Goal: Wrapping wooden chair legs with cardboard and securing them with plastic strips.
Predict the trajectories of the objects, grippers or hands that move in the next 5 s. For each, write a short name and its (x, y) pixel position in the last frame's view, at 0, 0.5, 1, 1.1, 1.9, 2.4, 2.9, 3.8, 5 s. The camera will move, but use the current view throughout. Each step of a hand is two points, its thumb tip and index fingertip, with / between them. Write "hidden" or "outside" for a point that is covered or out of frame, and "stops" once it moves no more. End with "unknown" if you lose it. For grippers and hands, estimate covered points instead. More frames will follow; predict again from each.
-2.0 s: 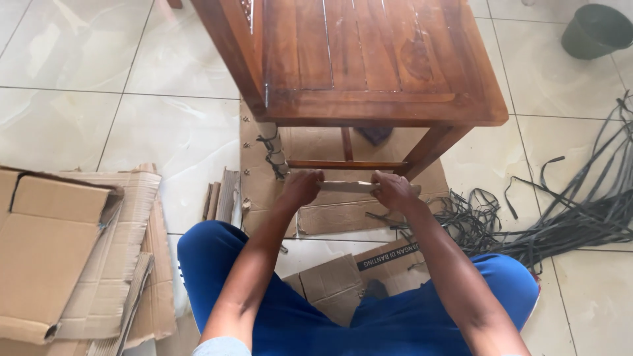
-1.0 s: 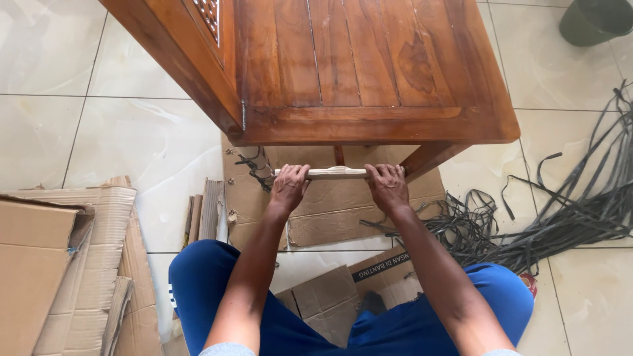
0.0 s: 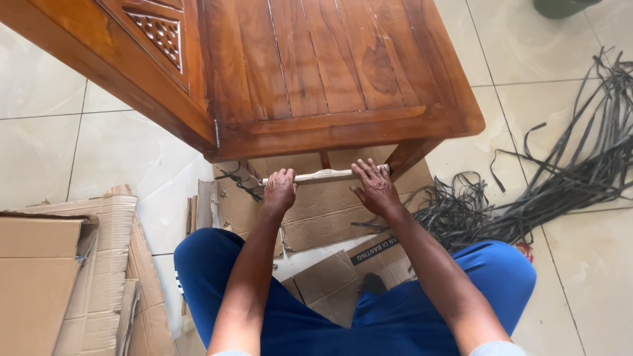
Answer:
black plastic strip: hidden (369, 221) (378, 217) (373, 223) (350, 214) (347, 207) (350, 191) (349, 187) (373, 196)
left hand: (295, 186)/(293, 179) (340, 216)/(341, 190) (344, 230)/(347, 220) (348, 229)/(349, 220) (330, 194)/(330, 194) (350, 203)/(348, 203) (338, 183)/(338, 185) (333, 171)/(331, 170) (362, 183)/(367, 173)
right hand: (353, 189)/(353, 166) (383, 234)/(386, 226) (385, 228)/(382, 228) (381, 224)/(377, 221) (367, 235)/(364, 232) (351, 216)/(350, 205) (360, 200)/(362, 203) (365, 196)/(361, 196) (375, 186)/(375, 188)

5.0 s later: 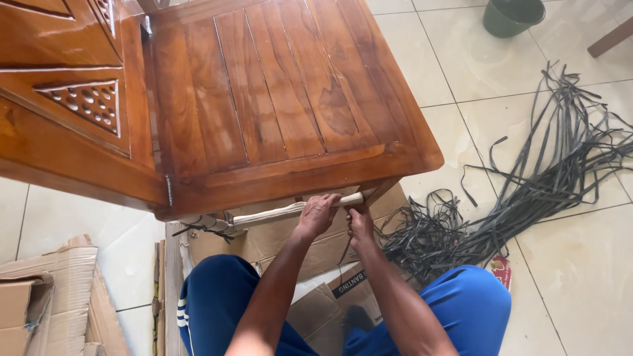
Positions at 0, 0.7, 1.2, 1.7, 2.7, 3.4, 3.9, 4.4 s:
black plastic strip: (348, 222) (344, 211) (347, 207) (350, 207) (346, 193) (346, 196) (346, 205) (348, 202)
left hand: (336, 210)/(340, 199) (342, 195)/(340, 201) (346, 190)/(334, 191) (348, 192)/(334, 189) (345, 194)/(343, 193) (345, 199)/(345, 195) (345, 194)/(339, 198) (347, 193)/(335, 206)
right hand: (349, 212)/(349, 214) (350, 198)/(352, 209) (348, 196)/(350, 207) (352, 195)/(352, 205) (351, 188)/(348, 194) (369, 187)/(350, 188) (344, 211)/(344, 206) (348, 211)/(348, 208)

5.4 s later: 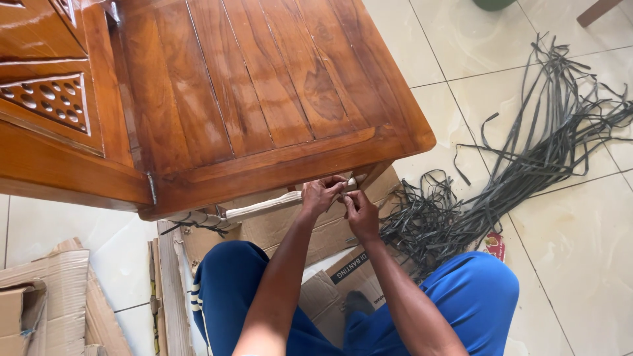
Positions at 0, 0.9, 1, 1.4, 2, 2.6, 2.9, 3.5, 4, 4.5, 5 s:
left hand: (345, 188)/(345, 182) (344, 194)/(346, 187) (342, 191)/(345, 185) (340, 188)/(343, 184) (343, 192)/(342, 189) (331, 181)/(325, 184) (329, 185)/(331, 183) (343, 177)/(328, 202) (338, 193)/(344, 181) (339, 192)/(341, 186) (339, 193)/(340, 186)

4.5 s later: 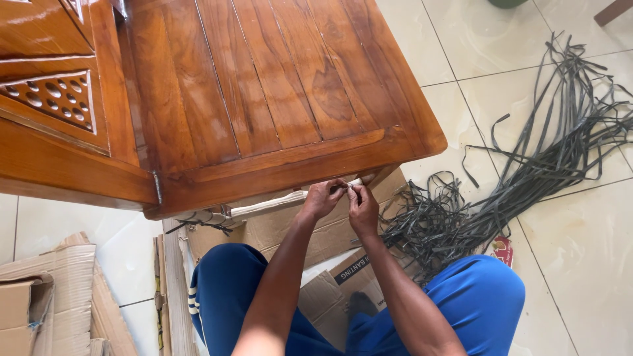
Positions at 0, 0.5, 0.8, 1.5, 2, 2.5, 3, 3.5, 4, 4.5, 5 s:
black plastic strip: hidden hidden hidden hidden hidden hidden hidden hidden (375, 216) (344, 233) (314, 242)
left hand: (344, 193)/(345, 187) (344, 193)/(345, 186) (343, 193)/(345, 186) (342, 190)/(343, 182) (344, 186)/(344, 183) (337, 183)/(331, 177) (337, 183)/(329, 177) (344, 190)/(335, 166) (343, 231)/(350, 220) (321, 240)/(321, 239) (309, 239)/(308, 237)
right hand: (349, 188)/(349, 190) (350, 189)/(350, 189) (345, 193)/(346, 190) (346, 192)/(346, 189) (348, 188)/(345, 184) (348, 198)/(348, 196) (346, 205)/(346, 208) (351, 224)/(350, 221) (370, 228)/(370, 217) (339, 239)/(336, 237) (312, 266)/(308, 262)

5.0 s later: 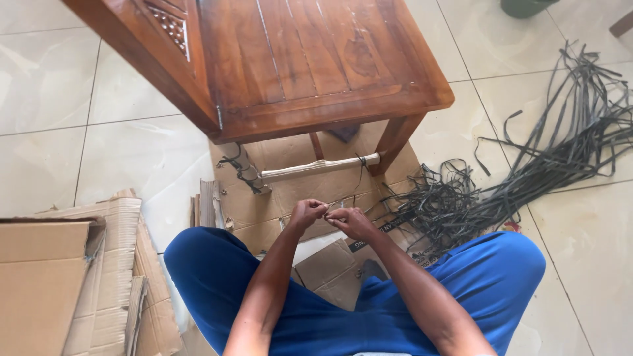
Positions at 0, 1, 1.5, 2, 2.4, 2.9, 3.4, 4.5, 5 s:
black plastic strip: (332, 208) (321, 202) (342, 196) (331, 194) (329, 185) (328, 177) (328, 164) (330, 170) (329, 174)
left hand: (327, 208)/(326, 207) (322, 208)/(322, 200) (325, 197)/(327, 191) (322, 170)/(324, 164) (327, 168)/(325, 163) stops
right hand: (330, 223)/(327, 220) (334, 201)/(335, 199) (342, 188)/(344, 185) (332, 179)/(335, 175) (330, 176)/(332, 175) (332, 179)/(330, 174) (334, 158)/(331, 164) (333, 176)/(332, 168) (329, 180)/(329, 177)

